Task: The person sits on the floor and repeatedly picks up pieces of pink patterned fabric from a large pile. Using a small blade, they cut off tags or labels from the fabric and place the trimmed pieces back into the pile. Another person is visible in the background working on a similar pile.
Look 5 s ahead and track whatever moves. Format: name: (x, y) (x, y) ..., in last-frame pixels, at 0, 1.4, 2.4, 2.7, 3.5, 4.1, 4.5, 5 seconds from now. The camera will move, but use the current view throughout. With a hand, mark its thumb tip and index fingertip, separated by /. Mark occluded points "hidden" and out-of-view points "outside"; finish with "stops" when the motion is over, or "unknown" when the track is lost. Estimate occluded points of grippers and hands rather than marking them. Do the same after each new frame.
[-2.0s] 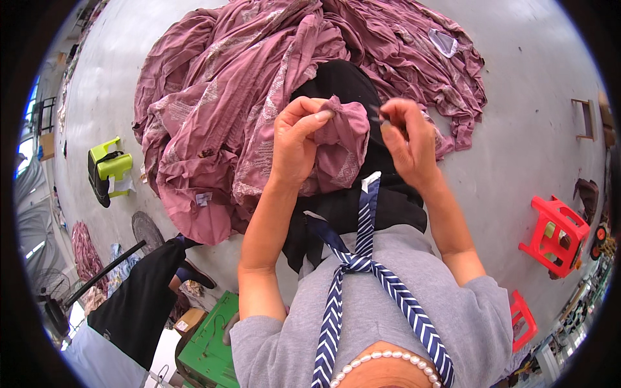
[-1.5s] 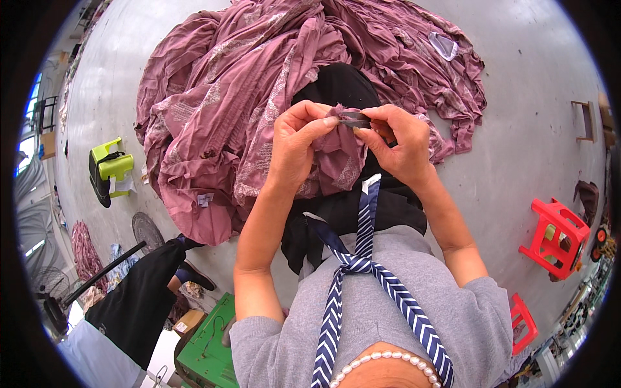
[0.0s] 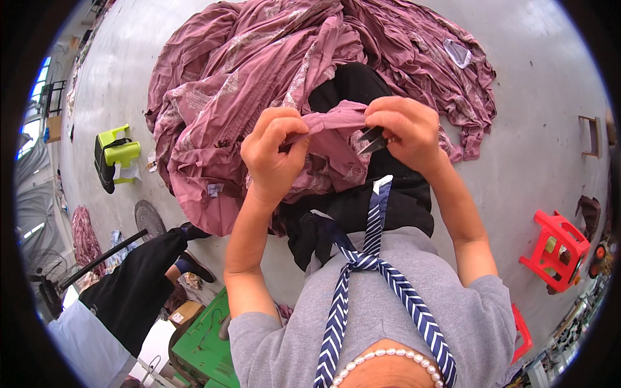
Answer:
black thread snips: (373, 140) (366, 125) (375, 134) (375, 131) (380, 125) (390, 113) (395, 107) hidden
pink patterned garment: (315, 155) (321, 157) (321, 156) (323, 161) (311, 159) (236, 151) (219, 120) (199, 132)
left hand: (306, 131)/(302, 129) (317, 145)/(314, 147) (311, 148)/(309, 151) (315, 151)/(311, 154) (313, 150)/(311, 145) (135, 186)/(123, 183) (297, 146)/(264, 96) (235, 114)/(228, 105)
right hand: (376, 127)/(373, 119) (372, 132)/(376, 122) (357, 143)/(363, 126) (349, 142)/(356, 140) (359, 138)/(371, 108) (408, 112)/(403, 106) (380, 109)/(381, 114) (332, 126)/(335, 127)

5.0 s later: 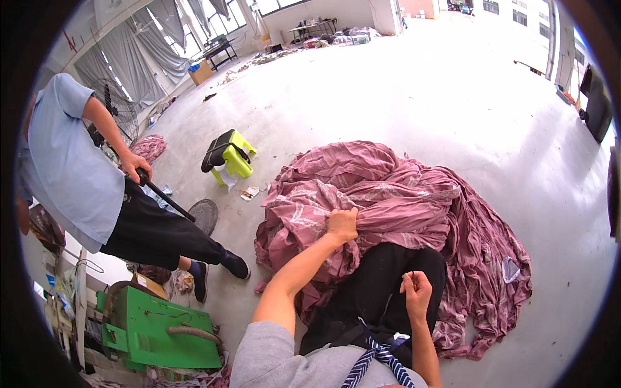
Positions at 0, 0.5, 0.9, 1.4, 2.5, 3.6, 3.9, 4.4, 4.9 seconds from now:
pink patterned garment: (325, 215) (316, 239) (339, 233) (339, 237) (335, 212) (320, 218) stops
left hand: (351, 226)/(352, 218) (288, 244)/(288, 233) (305, 228)/(304, 220) (313, 231)/(307, 222) (306, 236)/(301, 219) (361, 271)/(354, 243) (367, 273)/(360, 243) (379, 279)/(381, 248) (374, 278)/(377, 248)
right hand: (405, 276)/(405, 278) (382, 265)/(382, 267) (421, 261)/(422, 263) (504, 282)/(496, 283) (428, 279)/(426, 286) (409, 252)/(401, 258) (409, 250)/(401, 255) (419, 253)/(411, 256) (456, 322)/(450, 326)

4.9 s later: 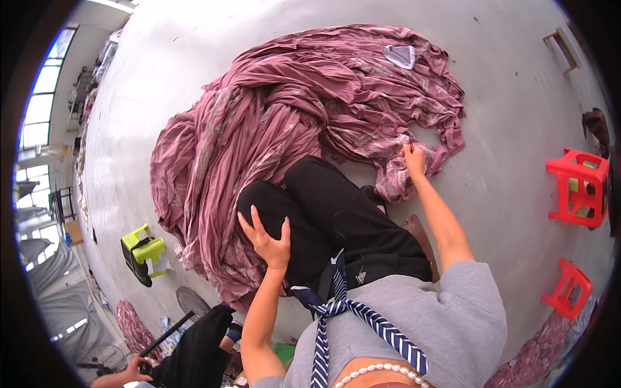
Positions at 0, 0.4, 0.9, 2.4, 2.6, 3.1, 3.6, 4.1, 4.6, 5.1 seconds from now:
black thread snips: hidden hidden (408, 159) (272, 226) (273, 251) (264, 246) (233, 234) (259, 235) (270, 267) (275, 290)
pink patterned garment: (378, 145) (378, 145) (378, 165) (259, 234) (264, 224) (254, 230) (245, 250) (255, 234) (253, 231) (250, 233)
left hand: (286, 221)/(252, 207) (272, 225)/(245, 211) (274, 214)/(246, 200) (228, 275)/(229, 259) (227, 262)/(223, 258) (199, 261)/(198, 260) (241, 288)/(233, 286) (237, 253)/(231, 247) (237, 253)/(230, 241) (237, 257)/(232, 255)
right hand: (402, 143)/(402, 150) (397, 116)/(403, 116) (397, 166)/(401, 166) (266, 236)/(265, 232) (272, 255)/(264, 250) (259, 253)/(256, 248) (232, 255)/(233, 244) (253, 251)/(255, 249) (268, 268)/(257, 263) (274, 279)/(259, 277)

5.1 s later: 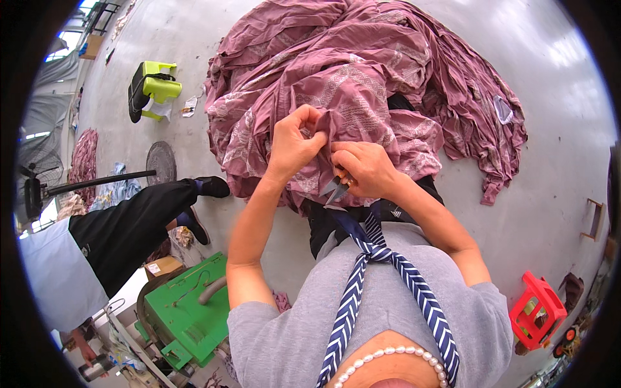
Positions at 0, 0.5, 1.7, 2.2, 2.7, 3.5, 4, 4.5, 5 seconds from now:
black thread snips: (337, 188) (362, 161) (330, 155) (377, 70) (375, 81) (347, 105) (347, 102) (338, 108) (338, 105)
pink patterned garment: (344, 121) (330, 126) (326, 110) (332, 121) (338, 121) stops
left hand: (323, 130)/(322, 124) (289, 116)/(273, 118) (272, 121)/(272, 120) (278, 126)/(288, 100) (292, 106)/(307, 101) (288, 101)/(304, 92) (285, 103)/(302, 94) (287, 106)/(302, 95) (292, 104)/(307, 99)
right hand: (341, 177)/(338, 163) (346, 163)/(356, 139) (318, 152)/(323, 127) (345, 83)/(346, 88) (348, 82)/(353, 82) (351, 117)/(361, 95) (350, 113)/(357, 90) (343, 121)/(353, 99) (344, 118)/(353, 100)

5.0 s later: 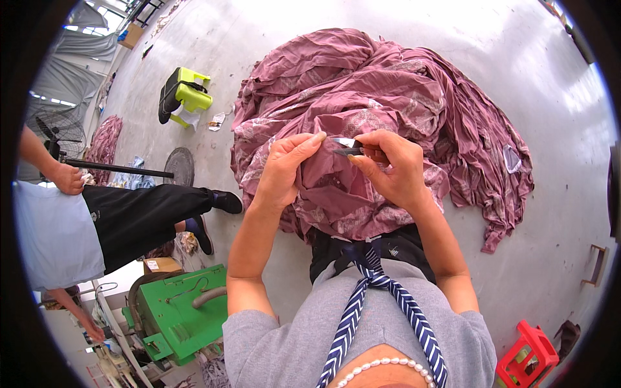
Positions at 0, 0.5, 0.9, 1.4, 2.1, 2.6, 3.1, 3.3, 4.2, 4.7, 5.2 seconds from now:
black thread snips: (349, 146) (431, 160) (465, 167) hidden hidden (350, 229) (349, 98) hidden hidden (377, 179) (344, 178)
pink patterned garment: (349, 163) (350, 164) (351, 163) (365, 181) (339, 180) (341, 171) (333, 165) (336, 163) (328, 175) (315, 174) (317, 174)
left hand: (312, 140)/(325, 137) (260, 93)/(270, 87) (230, 97)/(213, 85) (306, 142)/(306, 138) (243, 158)/(235, 153) (289, 197)/(284, 197) (312, 191)/(308, 190) (289, 188)/(283, 185) (267, 187)/(271, 176) (296, 190)/(282, 173) (314, 189)/(291, 162)
right hand: (353, 158)/(363, 143) (421, 125)/(424, 121) (457, 169)/(458, 167) (430, 205)/(435, 198) (408, 206)/(409, 195) (358, 225)/(356, 219) (343, 112)/(352, 108) (352, 111)/(359, 114) (480, 194)/(483, 197) (374, 182)/(369, 168) (337, 190)/(339, 189)

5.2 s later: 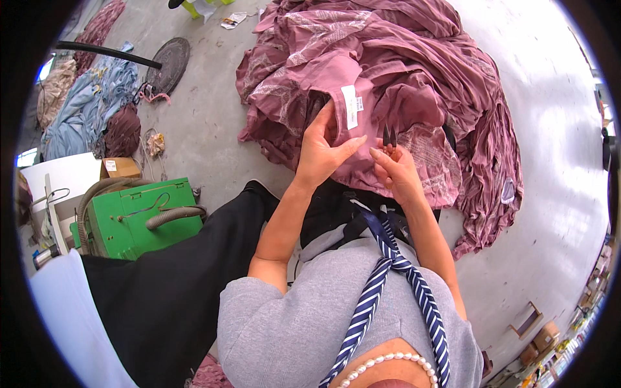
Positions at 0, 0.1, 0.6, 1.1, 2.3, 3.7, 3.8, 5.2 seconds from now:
black thread snips: (390, 139) (407, 130) (467, 142) (418, 92) (385, 100) (368, 100) (367, 99) (414, 76)
pink patterned garment: (367, 121) (370, 122) (385, 116) (383, 119) (381, 119) (375, 109) (375, 108) (376, 124)
left hand: (362, 138)/(345, 95) (365, 128)/(351, 91) (345, 94)/(359, 97) (366, 117)/(371, 115) (366, 121)/(370, 117) (358, 128)/(362, 111) (358, 128)/(362, 112) (311, 61)/(310, 56)
right hand: (379, 148)/(378, 147) (390, 137)/(394, 142) (439, 150)/(436, 130) (401, 99)/(405, 102) (379, 104)/(380, 95) (379, 104)/(390, 106) (379, 104)/(390, 106) (403, 83)/(404, 91)

